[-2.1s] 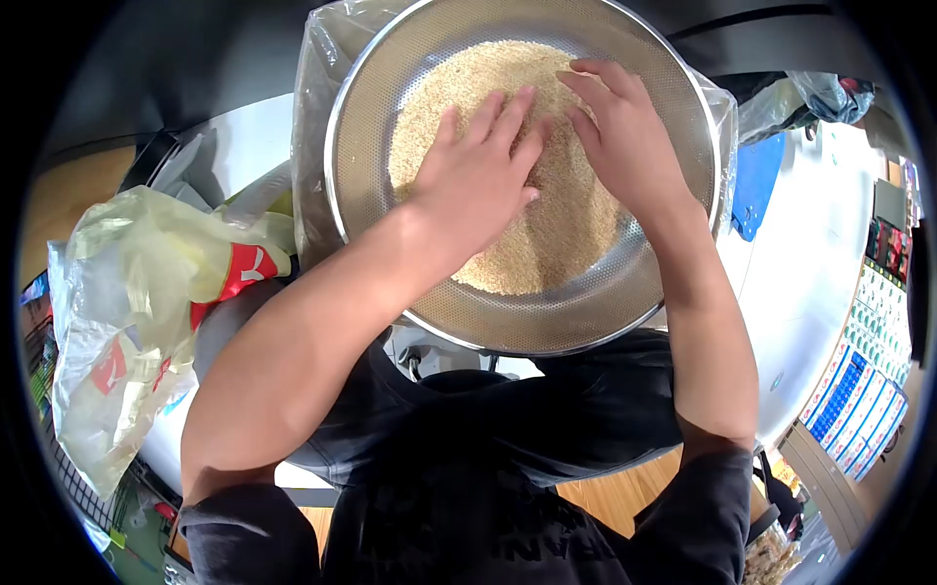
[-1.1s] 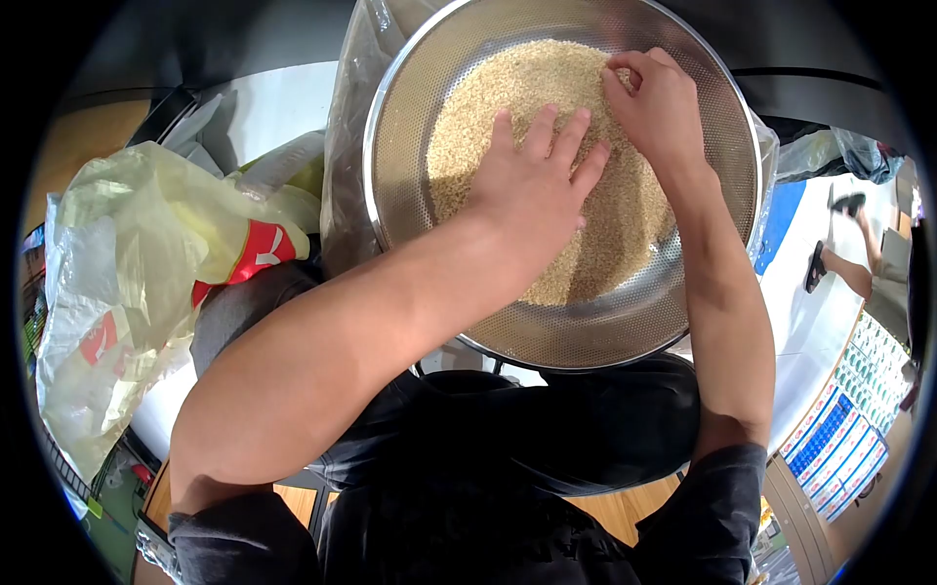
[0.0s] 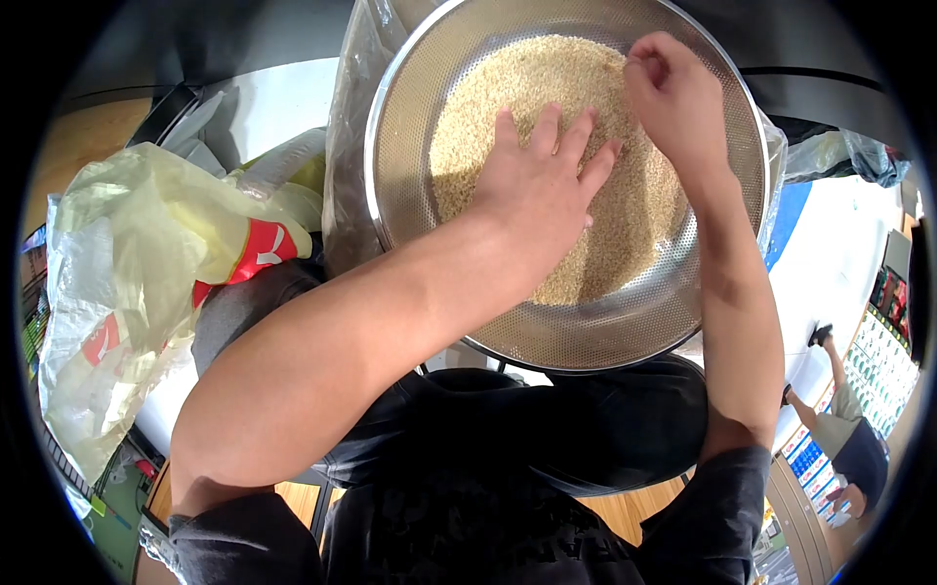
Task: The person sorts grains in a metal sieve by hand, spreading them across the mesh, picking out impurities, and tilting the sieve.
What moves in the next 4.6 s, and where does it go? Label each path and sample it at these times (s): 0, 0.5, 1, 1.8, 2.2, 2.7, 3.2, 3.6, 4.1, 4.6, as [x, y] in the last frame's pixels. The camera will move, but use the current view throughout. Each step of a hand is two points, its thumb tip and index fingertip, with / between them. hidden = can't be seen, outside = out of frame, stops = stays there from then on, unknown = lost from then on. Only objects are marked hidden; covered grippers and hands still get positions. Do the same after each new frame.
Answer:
left hand: [578, 205]/[607, 137] [573, 202]/[600, 130] [570, 193]/[586, 126] [576, 144]/[558, 66] [598, 172]/[595, 97] [596, 149]/[591, 77] [608, 258]/[635, 200] [615, 221]/[631, 155] [624, 234]/[643, 165] [614, 295]/[633, 231]
right hand: [635, 62]/[637, 58] [784, 209]/[778, 209] [741, 190]/[728, 156] [731, 146]/[729, 113] [731, 148]/[728, 117] [727, 151]/[726, 123] [729, 146]/[725, 122] [724, 146]/[721, 122] stops

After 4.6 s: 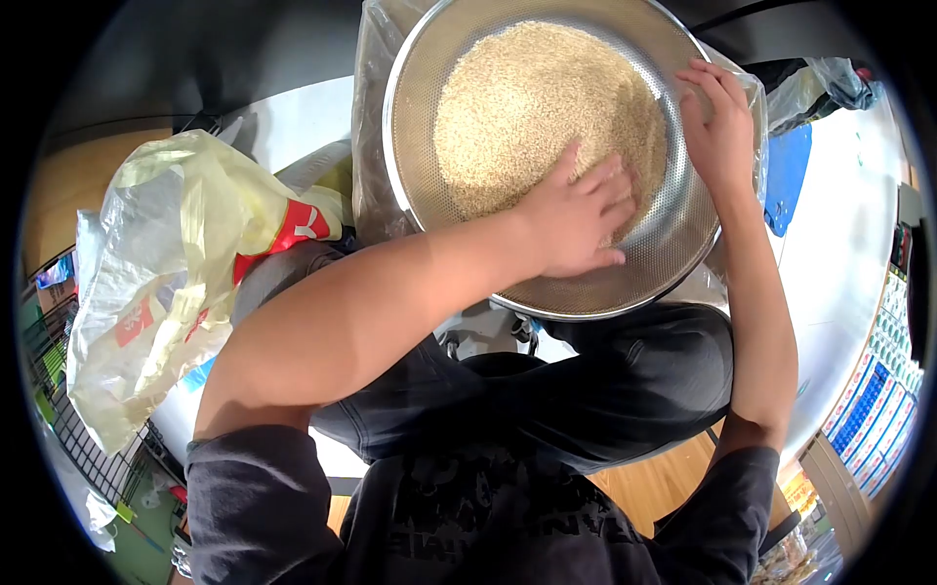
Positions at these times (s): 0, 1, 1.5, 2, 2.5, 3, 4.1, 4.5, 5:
left hand: [621, 248]/[630, 188] [590, 328]/[590, 270] [572, 315]/[591, 274] stops
right hand: [691, 94]/[682, 72] [664, 103]/[652, 79] [517, 212]/[473, 176] [558, 120]/[531, 81] [545, 104]/[522, 69] [496, 136]/[480, 99] [495, 180]/[462, 157] [482, 144]/[455, 124] [458, 129]/[461, 126]

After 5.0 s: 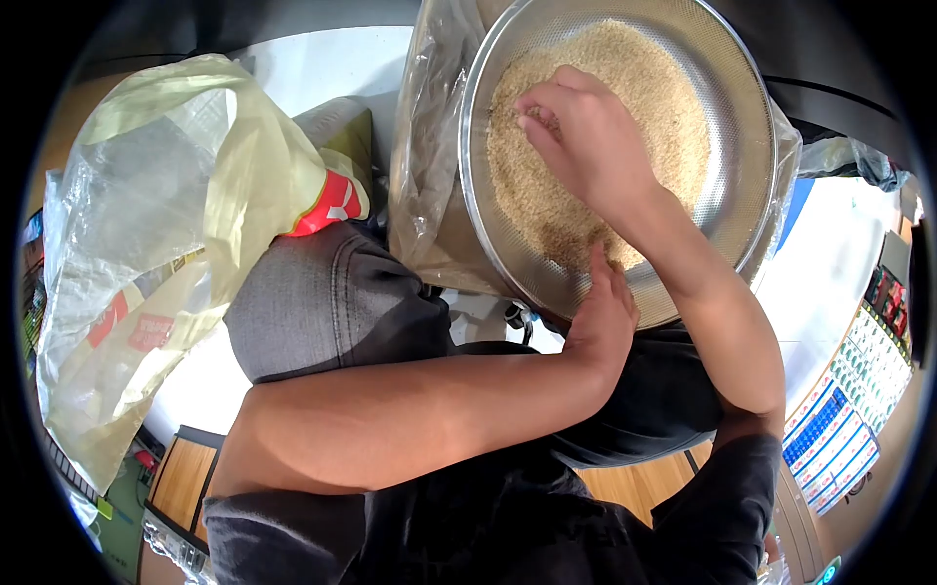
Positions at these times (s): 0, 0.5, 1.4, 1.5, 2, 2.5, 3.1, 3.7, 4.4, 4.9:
right hand: [530, 118]/[531, 115] [526, 115]/[528, 115] [790, 181]/[788, 172] [788, 162]/[785, 149] [680, 129]/[679, 122] [696, 121]/[695, 117] [790, 177]/[776, 174] [788, 182]/[775, 191] [697, 179]/[695, 171] [696, 174]/[699, 166]

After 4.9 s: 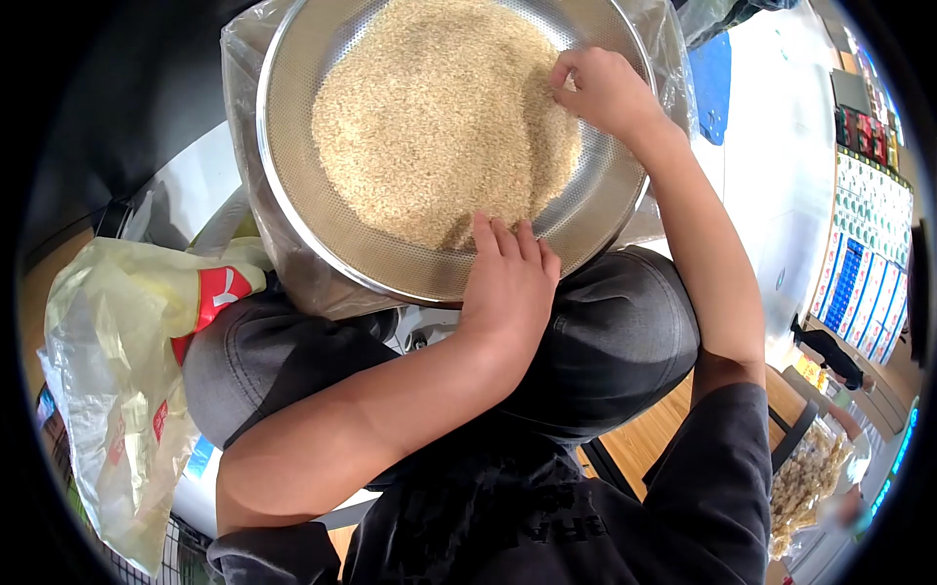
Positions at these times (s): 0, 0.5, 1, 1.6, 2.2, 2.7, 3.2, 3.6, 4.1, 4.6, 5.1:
left hand: [526, 276]/[530, 237] [526, 277]/[531, 238] [527, 279]/[532, 237] [527, 282]/[545, 232] [527, 280]/[542, 232] [528, 280]/[542, 231] [524, 287]/[543, 235] [527, 283]/[543, 233] [513, 248]/[504, 179] [397, 131]/[414, 75] [486, 108]/[488, 84]
right hand: [562, 92]/[564, 83] [562, 94]/[559, 86] [568, 95]/[568, 87] [670, 69]/[662, 67] [535, 22]/[517, 13] [407, 94]/[381, 132] outside [430, 18]/[393, 41] outside [481, 74]/[454, 117] [585, 26]/[548, 44]

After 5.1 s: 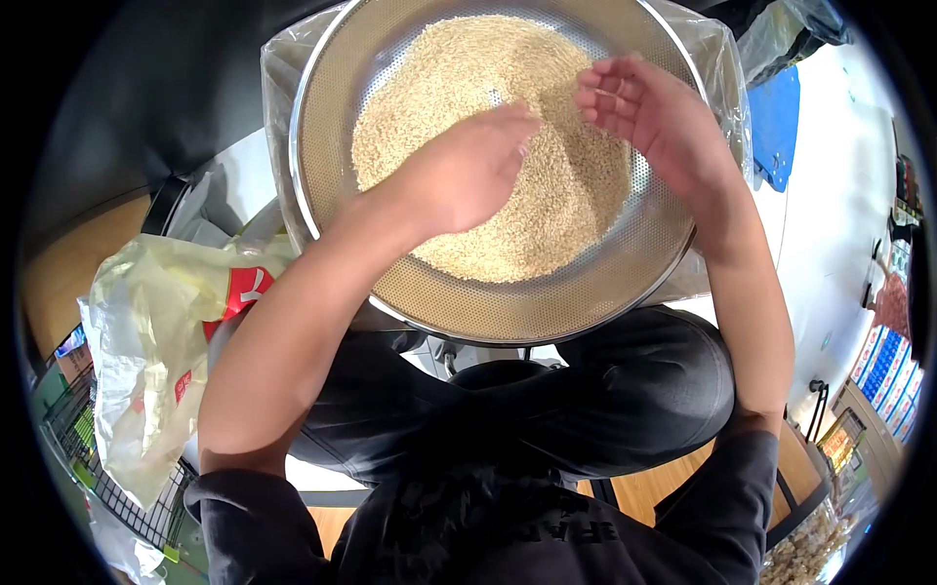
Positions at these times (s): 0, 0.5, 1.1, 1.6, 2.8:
left hand: [515, 145]/[525, 116] [527, 295]/[514, 279] [487, 181]/[487, 183] [424, 119]/[441, 95] [435, 264]/[449, 240]
right hand: [627, 58]/[587, 76] [621, 56]/[584, 70] [569, 15]/[539, 22] [529, 94]/[511, 102] [511, 98]/[508, 85]

